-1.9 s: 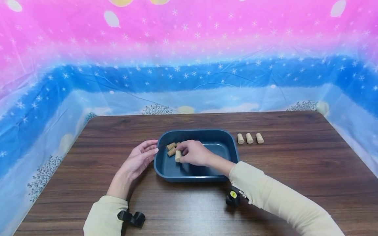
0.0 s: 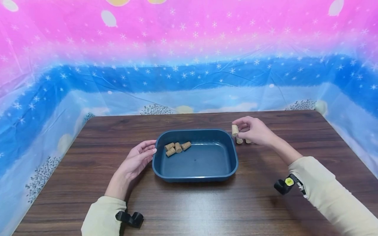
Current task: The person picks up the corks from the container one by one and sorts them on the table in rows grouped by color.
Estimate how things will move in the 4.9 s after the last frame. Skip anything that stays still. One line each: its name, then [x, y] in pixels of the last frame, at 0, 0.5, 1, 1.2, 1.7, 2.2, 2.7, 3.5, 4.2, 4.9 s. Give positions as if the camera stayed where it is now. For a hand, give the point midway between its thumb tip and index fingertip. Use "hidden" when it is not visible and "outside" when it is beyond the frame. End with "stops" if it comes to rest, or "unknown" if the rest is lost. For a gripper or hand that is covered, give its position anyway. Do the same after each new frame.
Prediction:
light beige cork: [235, 130] [250, 127] [262, 129] [265, 132] [268, 137] [268, 137] [269, 137] [269, 137] [269, 137] hidden
right hand: [229, 129] [243, 126] [254, 127] [256, 129] [260, 133] [261, 135] [261, 135] [261, 135] [262, 134] [245, 123]

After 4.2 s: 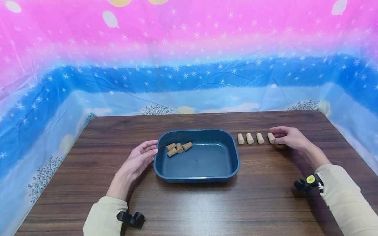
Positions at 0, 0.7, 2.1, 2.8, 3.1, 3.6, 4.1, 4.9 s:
right hand: [263, 134] [246, 123] [187, 138] [181, 145] stops

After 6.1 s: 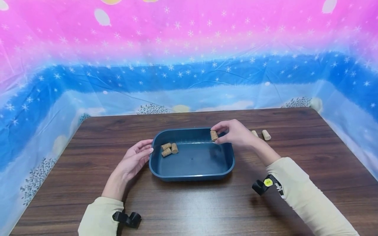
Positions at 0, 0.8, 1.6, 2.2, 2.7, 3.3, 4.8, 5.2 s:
brown cork: [214, 135] [236, 141] [238, 153] stops
right hand: [209, 135] [230, 141] [233, 152] [232, 151] [232, 151] [232, 151] [209, 134] [192, 136]

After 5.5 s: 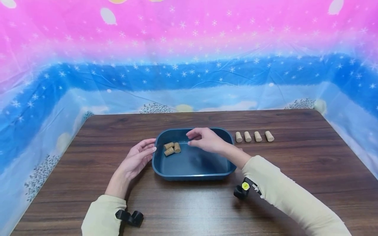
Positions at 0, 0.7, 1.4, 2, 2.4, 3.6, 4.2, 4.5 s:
brown cork: [177, 147] [177, 147] [178, 150] [178, 148] [177, 145] [212, 130] [234, 133] [241, 139]
right hand: [185, 138] [174, 143] [172, 146] [173, 146] [173, 144] [207, 127] [228, 130] [235, 136]

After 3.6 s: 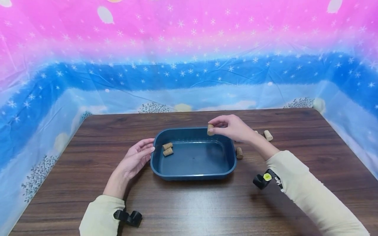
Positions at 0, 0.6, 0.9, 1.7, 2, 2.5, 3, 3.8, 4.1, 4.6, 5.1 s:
brown cork: [210, 130] [232, 132] [240, 138] [250, 151] stops
right hand: [205, 127] [227, 129] [234, 135] [243, 147] [243, 148] [243, 149] [243, 150] [243, 149] [243, 149] [241, 135] [217, 131]

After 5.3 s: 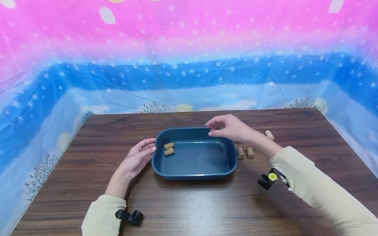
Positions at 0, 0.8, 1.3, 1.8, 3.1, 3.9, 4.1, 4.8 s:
brown cork: [169, 146] [169, 146] [167, 146] hidden [174, 135] [199, 133] [207, 133] [233, 131]
right hand: [204, 129] [169, 137] [165, 143] [165, 146] [171, 134] [195, 132] [203, 132] [228, 130]

